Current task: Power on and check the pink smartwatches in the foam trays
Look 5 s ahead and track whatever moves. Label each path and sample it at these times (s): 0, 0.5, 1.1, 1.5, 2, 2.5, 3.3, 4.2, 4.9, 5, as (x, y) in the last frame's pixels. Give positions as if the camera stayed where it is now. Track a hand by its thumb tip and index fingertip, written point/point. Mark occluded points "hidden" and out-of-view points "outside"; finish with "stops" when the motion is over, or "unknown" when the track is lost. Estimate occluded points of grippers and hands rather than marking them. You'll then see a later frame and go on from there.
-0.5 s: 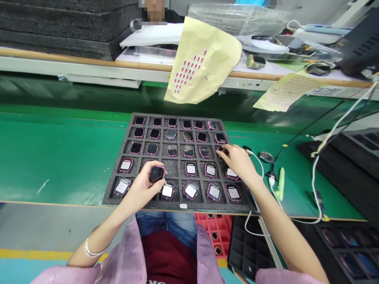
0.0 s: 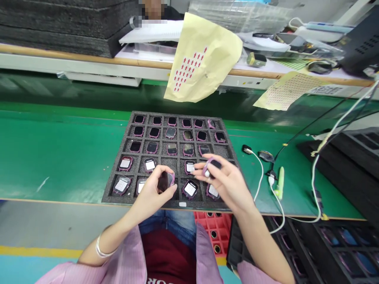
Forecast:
pink smartwatch: (165, 182) (164, 185) (164, 189) (164, 188) (164, 188) (163, 188) (159, 190) (168, 187) stops
pink smartwatch: (213, 166) (191, 185) (190, 190) (191, 190) (194, 190) (194, 192) (198, 198) (194, 187) (195, 189) (196, 192)
left hand: (173, 184)/(172, 174) (173, 187)/(171, 177) (171, 193)/(171, 183) (170, 193)/(171, 182) (169, 192)/(170, 182) (170, 192)/(170, 182) (167, 191)/(164, 183) (171, 193)/(172, 174) (172, 189)/(174, 178) (172, 188)/(174, 179)
right hand: (210, 163)/(207, 155) (196, 189)/(189, 169) (196, 194)/(186, 176) (196, 195)/(188, 178) (197, 196)/(192, 179) (197, 199)/(193, 179) (202, 207)/(197, 186) (198, 187)/(195, 169) (204, 185)/(194, 171) (210, 186)/(196, 172)

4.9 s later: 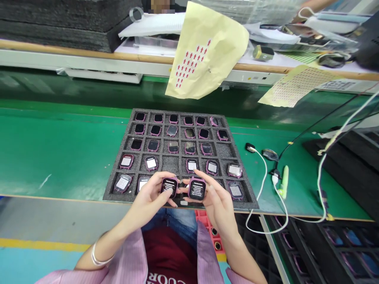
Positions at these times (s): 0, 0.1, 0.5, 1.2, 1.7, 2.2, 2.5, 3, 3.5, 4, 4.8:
black foam compartment tray: (181, 155) (181, 155) (181, 155) (181, 155) (182, 158) (179, 179) stops
pink smartwatch: (169, 187) (169, 188) (169, 188) (169, 168) (163, 188) stops
pink smartwatch: (197, 189) (198, 191) (204, 190) (239, 148) (235, 172) stops
pink smartwatch: (136, 144) (136, 144) (136, 144) (136, 144) (136, 144) (136, 144) (130, 162) (152, 143) (157, 148) (157, 151) (155, 152)
pink smartwatch: (207, 148) (207, 148) (207, 148) (207, 148) (207, 148) (207, 148) (207, 169) (198, 151) (191, 153) (194, 159) (194, 161)
left hand: (173, 188)/(176, 177) (173, 187)/(176, 178) (172, 186)/(175, 178) (172, 175)/(175, 161) (141, 139)/(132, 128) (127, 163)/(126, 157) (137, 161)/(132, 158) (158, 134)/(165, 134) (168, 155)/(169, 137) (165, 158)/(169, 137) (162, 158)/(169, 144)
right hand: (206, 184)/(196, 170) (212, 185)/(198, 170) (202, 199)/(206, 170) (231, 152)/(235, 142) (231, 145)/(226, 144) (239, 165)/(232, 165) (205, 167)/(205, 165) (201, 145)/(194, 142) (197, 154)/(187, 142) (200, 161)/(187, 147) (197, 165)/(186, 150)

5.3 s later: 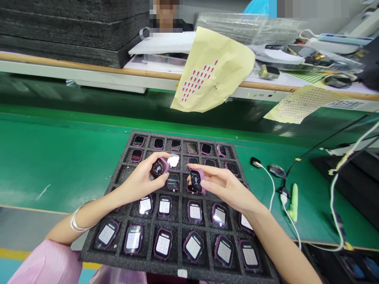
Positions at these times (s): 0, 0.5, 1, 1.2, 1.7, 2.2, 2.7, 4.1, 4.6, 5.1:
pink smartwatch: (159, 168) (158, 170) (157, 167) (166, 169) (171, 174) (170, 176) (167, 172) (162, 173) stops
pink smartwatch: (197, 181) (198, 182) (198, 181) (194, 176) (194, 177) (195, 182) (216, 185) hidden hidden hidden
pink smartwatch: (192, 187) (192, 187) (192, 187) (192, 187) (192, 187) (192, 187) (192, 187) (187, 174) (188, 177) (188, 181)
left hand: (165, 173)/(171, 157) (164, 174)/(171, 161) (167, 176)/(169, 156) (172, 180)/(174, 158) (173, 181)/(178, 163) (175, 182)/(178, 166) (172, 179)/(175, 162) (167, 180)/(172, 160) (168, 181)/(173, 163) (165, 181)/(174, 167)
right hand: (199, 184)/(188, 166) (201, 184)/(190, 166) (201, 181)/(189, 165) (200, 173)/(189, 160) (196, 175)/(189, 159) (194, 178)/(188, 162) (215, 192)/(209, 175) (189, 174)/(183, 157) (191, 176)/(182, 160) (189, 182)/(182, 169)

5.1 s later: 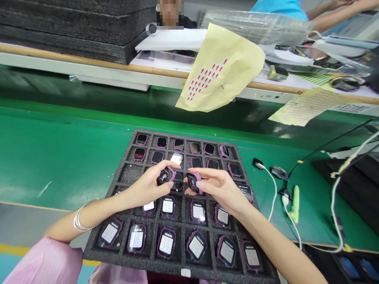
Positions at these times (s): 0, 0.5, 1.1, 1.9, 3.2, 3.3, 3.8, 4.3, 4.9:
pink smartwatch: (165, 176) (165, 176) (166, 174) (163, 174) (174, 175) (174, 176) (172, 175) (151, 169) (130, 174)
left hand: (170, 182)/(179, 167) (169, 182)/(178, 169) (172, 181)/(179, 165) (170, 180)/(176, 168) (177, 178)/(181, 167) (178, 177)/(181, 168) (178, 175)/(179, 167) (154, 177)/(158, 157) (158, 178)/(154, 175)
right hand: (196, 183)/(188, 170) (198, 189)/(189, 174) (198, 189)/(188, 174) (201, 192)/(191, 177) (198, 180)/(192, 163) (199, 179)/(192, 162) (200, 178)/(191, 159) (196, 192)/(187, 175) (203, 191)/(193, 174)

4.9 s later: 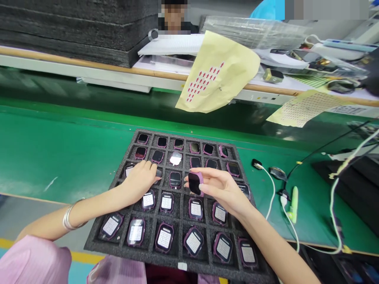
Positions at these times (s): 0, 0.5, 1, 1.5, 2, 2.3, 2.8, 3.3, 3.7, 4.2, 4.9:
pink smartwatch: (195, 183) (197, 178) (196, 177) (197, 177) (201, 180) (196, 179) (197, 178) (195, 180) (195, 173) (199, 173) (196, 175)
pink smartwatch: (156, 173) (175, 160) (171, 168) (171, 172) (167, 170) (170, 169) (168, 170) (168, 171) (173, 170) stops
left hand: (158, 175)/(154, 173) (182, 151)/(185, 149) (177, 174)/(181, 155) (177, 176)/(184, 164) (172, 174)/(179, 163) (178, 176)/(183, 161) (173, 173)/(180, 165) (175, 175)/(178, 166) (175, 166)/(180, 161) (176, 173)/(181, 162) (179, 168)/(180, 162)
right hand: (199, 186)/(191, 170) (201, 178)/(192, 163) (201, 177)/(193, 163) (199, 178)/(193, 165) (202, 182)/(195, 167) (198, 182)/(190, 166) (199, 181)/(193, 167) (199, 182)/(191, 168) (199, 170)/(191, 159) (199, 175)/(193, 159) (193, 187)/(190, 162)

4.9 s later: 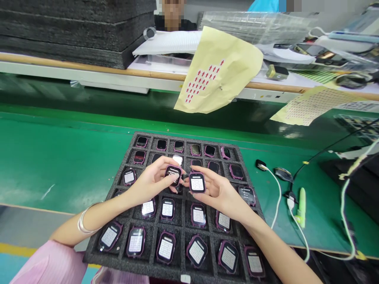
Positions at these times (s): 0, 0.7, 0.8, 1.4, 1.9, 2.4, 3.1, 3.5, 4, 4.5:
pink smartwatch: (197, 182) (200, 188) (200, 189) (203, 194) (203, 194) hidden hidden hidden hidden hidden
pink smartwatch: (173, 176) (169, 170) (167, 170) (161, 173) (165, 175) (164, 179) (162, 177) (163, 176) (161, 178) (168, 174)
pink smartwatch: hidden (176, 187) (176, 186) (187, 175) (192, 182) (190, 184) (189, 186) (189, 183) (190, 188) (190, 176)
left hand: (179, 175)/(180, 168) (176, 186)/(176, 162) (176, 182)/(174, 161) (173, 176)/(170, 164) (175, 180)/(174, 170) (167, 183)/(172, 176) (168, 181)/(170, 173) (168, 181)/(171, 174) (167, 181)/(168, 174) (170, 170)/(176, 163)
right hand: (194, 195)/(190, 167) (177, 184)/(175, 185) (173, 184)/(172, 180) (192, 175)/(184, 163) (194, 186)/(186, 170) (192, 188)/(184, 169) (190, 189)/(182, 173) (191, 185)/(182, 170) (192, 190)/(182, 173) (195, 173)/(185, 162)

